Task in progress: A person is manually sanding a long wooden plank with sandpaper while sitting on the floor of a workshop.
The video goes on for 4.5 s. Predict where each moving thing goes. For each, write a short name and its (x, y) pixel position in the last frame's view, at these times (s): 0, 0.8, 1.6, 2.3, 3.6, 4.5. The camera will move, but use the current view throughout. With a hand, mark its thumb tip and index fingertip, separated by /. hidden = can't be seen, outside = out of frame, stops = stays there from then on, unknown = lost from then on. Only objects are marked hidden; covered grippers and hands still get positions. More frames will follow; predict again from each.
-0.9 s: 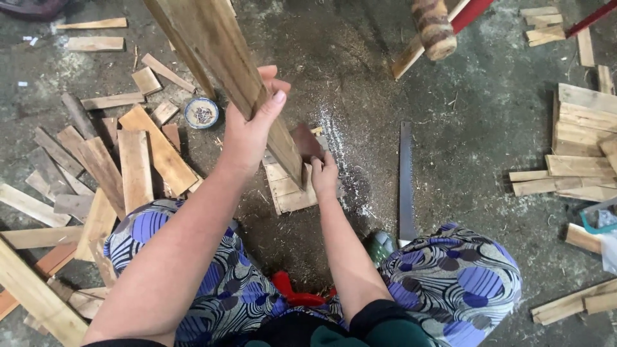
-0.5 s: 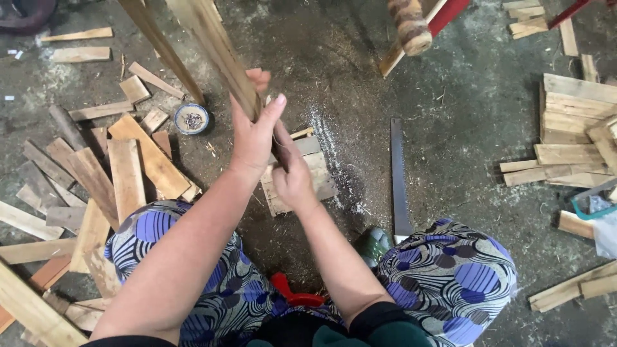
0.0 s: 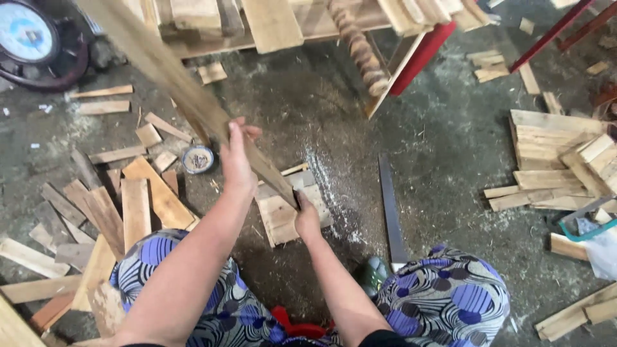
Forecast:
long wooden plank: (193, 98) (293, 93) (222, 112) (201, 105) (196, 96) (197, 104)
dark brown sandpaper: (298, 200) (318, 168) (275, 165) (288, 177) (294, 168) (290, 168)
left hand: (230, 125)/(242, 119) (296, 150)/(291, 137) (263, 133)/(234, 103) (239, 117)/(231, 97) (234, 112)/(242, 104) (234, 110)/(235, 106)
right hand: (298, 208)/(295, 189) (311, 189)/(305, 176) (293, 184)/(278, 172) (289, 193)/(288, 155) (294, 181)/(300, 151) (281, 186)/(280, 187)

